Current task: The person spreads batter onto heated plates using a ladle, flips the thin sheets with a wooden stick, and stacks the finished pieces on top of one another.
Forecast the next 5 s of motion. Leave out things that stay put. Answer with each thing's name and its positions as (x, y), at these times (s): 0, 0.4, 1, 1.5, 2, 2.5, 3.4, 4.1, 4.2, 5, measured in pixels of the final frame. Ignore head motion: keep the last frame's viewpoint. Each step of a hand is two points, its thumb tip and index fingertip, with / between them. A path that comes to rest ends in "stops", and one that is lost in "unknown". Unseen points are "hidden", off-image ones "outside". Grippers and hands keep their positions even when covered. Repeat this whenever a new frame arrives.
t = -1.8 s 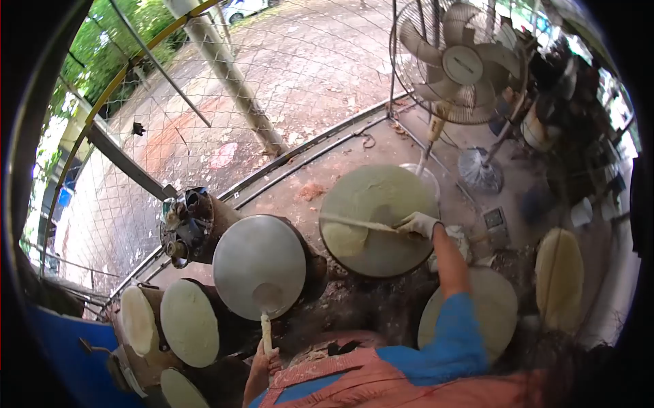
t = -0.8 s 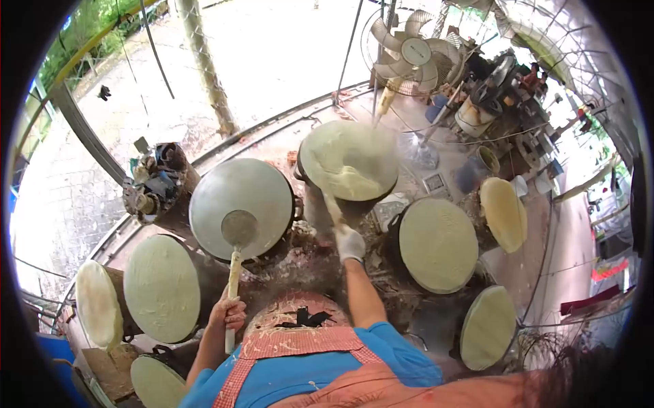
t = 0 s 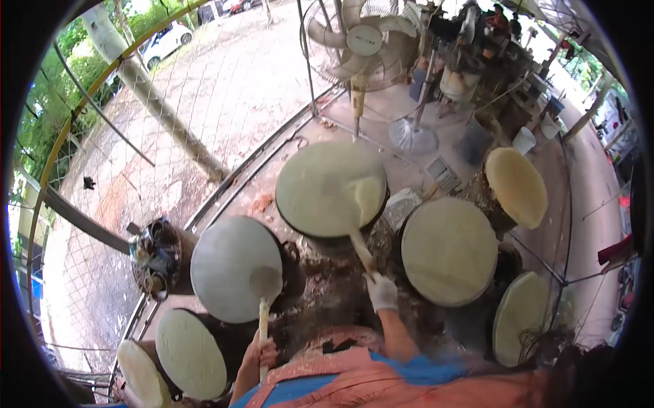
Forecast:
metal ladle with batter-coated handle: (264, 308) (254, 314) (250, 308) (267, 236) (302, 229) (271, 341) outside hidden hidden outside
long flat wooden stick: (358, 242) (370, 191) (359, 210) (373, 208) (343, 235) (271, 282) outside hidden hidden outside
left hand: (268, 339)/(267, 327) (266, 342)/(258, 328) (252, 329)/(248, 335) (272, 251)/(266, 260) (312, 240)/(312, 243) (277, 348)/(285, 362) outside unknown
right hand: (366, 267)/(371, 266) (371, 205)/(371, 210) (371, 232)/(375, 231) (386, 231)/(390, 231) (361, 267)/(365, 265) (328, 310)/(323, 296) outside unknown

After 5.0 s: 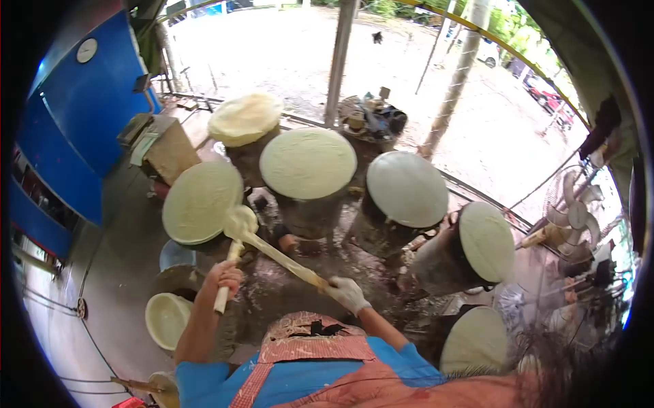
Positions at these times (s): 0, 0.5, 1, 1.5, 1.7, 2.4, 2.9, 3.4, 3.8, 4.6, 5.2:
metal ladle with batter-coated handle: (235, 250) (414, 169) (407, 152) (357, 190) (351, 202) (323, 232) (311, 245) (314, 246) (301, 258) (278, 241) (301, 249)
long flat wooden stick: (286, 262) (464, 209) (430, 194) (445, 196) (412, 182) (416, 188) (431, 174) (407, 178) (400, 179) (414, 238) (393, 227)
left hand: (233, 260)/(235, 261) (410, 183)/(408, 180) (396, 168)/(400, 154) (339, 212)/(346, 192) (332, 225)/(337, 205) (322, 256)/(316, 241) (319, 268)/(308, 259) (326, 266)/(315, 258) (311, 279)/(301, 267) (266, 266)/(270, 257) (290, 269)/(278, 274)
right hand: (326, 291)/(330, 287) (461, 251)/(470, 245) (435, 218)/(438, 218) (438, 203)/(435, 210) (416, 206)/(417, 207) (434, 211)/(431, 212) (437, 198)/(435, 198) (435, 194)/(430, 192) (440, 196)/(436, 195) (403, 259)/(406, 261) (400, 243)/(402, 244)

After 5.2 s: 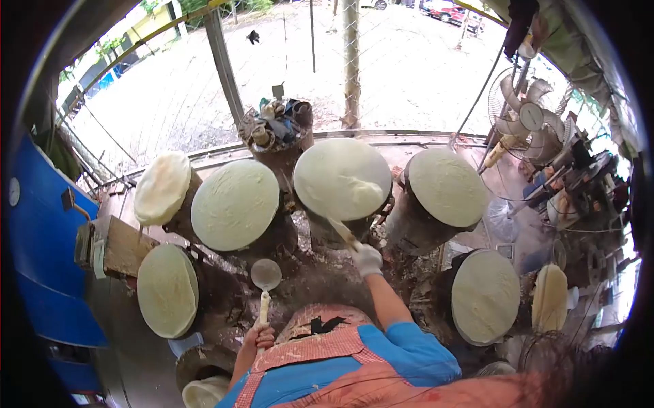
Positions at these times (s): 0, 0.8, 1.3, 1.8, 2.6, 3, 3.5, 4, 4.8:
metal ladle with batter-coated handle: (265, 300) (277, 289) (259, 280) (276, 229) (292, 250) (242, 313) (228, 403) (217, 378) (193, 347)
long flat wooden stick: (341, 230) (384, 188) (357, 199) (387, 199) (321, 214) (261, 249) (170, 355) (157, 269) (173, 140)
thin round pancake sheet: (168, 291) (168, 291) (168, 291) (168, 291) (168, 291) (168, 291) (164, 294) (123, 231) (163, 188)
left hand: (265, 323)/(258, 332) (284, 306)/(278, 314) (258, 300)/(252, 307) (280, 243)/(274, 249) (291, 260)/(299, 255) (248, 324)/(251, 326) outside/(241, 407) (231, 386)/(233, 381) (206, 361)/(205, 354)
right hand: (356, 242)/(359, 240) (376, 199)/(378, 197) (368, 226)/(369, 225) (389, 213)/(390, 209) (353, 266)/(355, 258) (300, 278)/(299, 263) (185, 329)/(180, 321) (97, 210)/(102, 206) (182, 168)/(191, 169)

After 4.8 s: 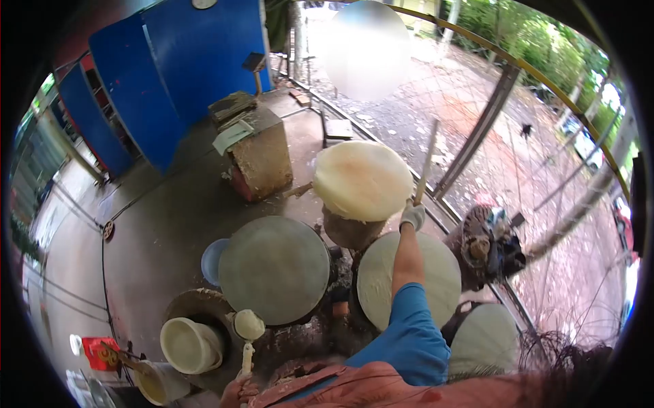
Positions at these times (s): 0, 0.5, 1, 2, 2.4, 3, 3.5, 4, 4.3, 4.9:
metal ladle with batter-coated handle: (248, 351) (296, 378) outside outside outside outside outside outside (171, 371) (147, 370)
long flat wooden stick: (426, 165) (423, 382) hidden hidden hidden hidden outside (237, 392) (187, 378) (186, 376)
left hand: (249, 375)/(253, 367) (284, 383)/(292, 385) outside outside outside outside outside outside (179, 375)/(179, 381) (149, 372)/(152, 378)
right hand: (408, 199)/(412, 207) outside unknown

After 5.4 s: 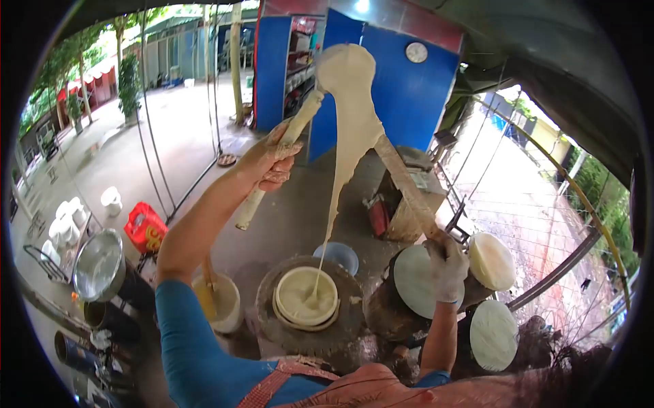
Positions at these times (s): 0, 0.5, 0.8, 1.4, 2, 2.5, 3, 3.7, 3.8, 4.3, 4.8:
metal ladle with batter-coated handle: (309, 110) (313, 241) (349, 297) (441, 268) (424, 244) (374, 280) (359, 297) (353, 320) (351, 321) (340, 331) (314, 333)
long flat wooden stick: (405, 184) (359, 285) (376, 335) (460, 291) (446, 276) (449, 279) (443, 272) (446, 261) (432, 273) (428, 290) (444, 320)
left hand: (302, 152)/(301, 133) (302, 260)/(293, 266) (348, 297)/(345, 301) (435, 281)/(433, 269) (413, 260)/(415, 245) (362, 299)/(365, 283) (355, 322)/(349, 307) (362, 344)/(351, 335) (360, 347)/(349, 338) (351, 357)/(340, 351) (323, 358)/(315, 353)
right hand: (426, 247)/(435, 240) (380, 329)/(381, 325) (396, 366)/(397, 363) (459, 327)/(461, 327) (446, 295)/(442, 298) (449, 300)/(448, 297) (453, 298)/(450, 298) (462, 284)/(458, 286) (453, 294)/(449, 293) (457, 301)/(451, 300) (464, 336)/(465, 338)

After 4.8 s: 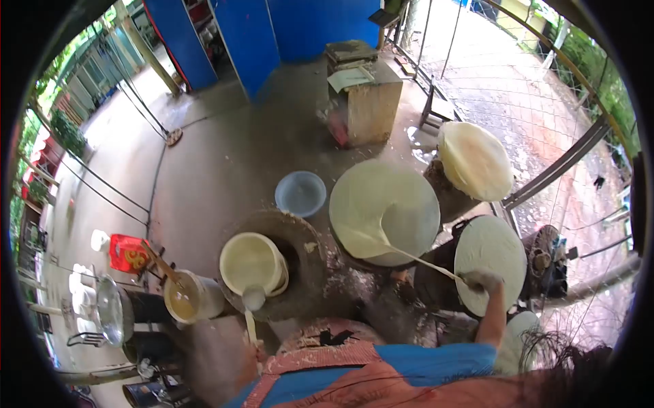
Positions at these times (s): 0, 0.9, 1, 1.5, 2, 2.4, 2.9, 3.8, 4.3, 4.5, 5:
metal ladle with batter-coated handle: (249, 319) (224, 317) (235, 321) (276, 308) (282, 311) (269, 305) (300, 263) (316, 298) (231, 290) (232, 285) (186, 276)
long flat wooden stick: (417, 259) (381, 267) (405, 251) (379, 272) (401, 220) (394, 238) (424, 235) (354, 252) (264, 294) (261, 302) (242, 304)
left hand: (264, 344)/(258, 339) (223, 339)/(219, 348) (232, 341)/(228, 350) (271, 325)/(271, 333) (277, 325)/(273, 334) (267, 318)/(259, 327) (296, 280)/(290, 288) (309, 309)/(319, 304) (239, 298)/(238, 293) (237, 297)/(236, 292) (185, 282)/(192, 284)
right hand: (447, 279)/(449, 282) (379, 298)/(380, 302) (392, 287)/(394, 287) (396, 293)/(398, 291) (404, 259)/(407, 253) (400, 281)/(402, 276) (430, 267)/(434, 270) (383, 308)/(391, 295) (291, 310)/(299, 302) (274, 324)/(287, 320) (254, 347)/(265, 342)

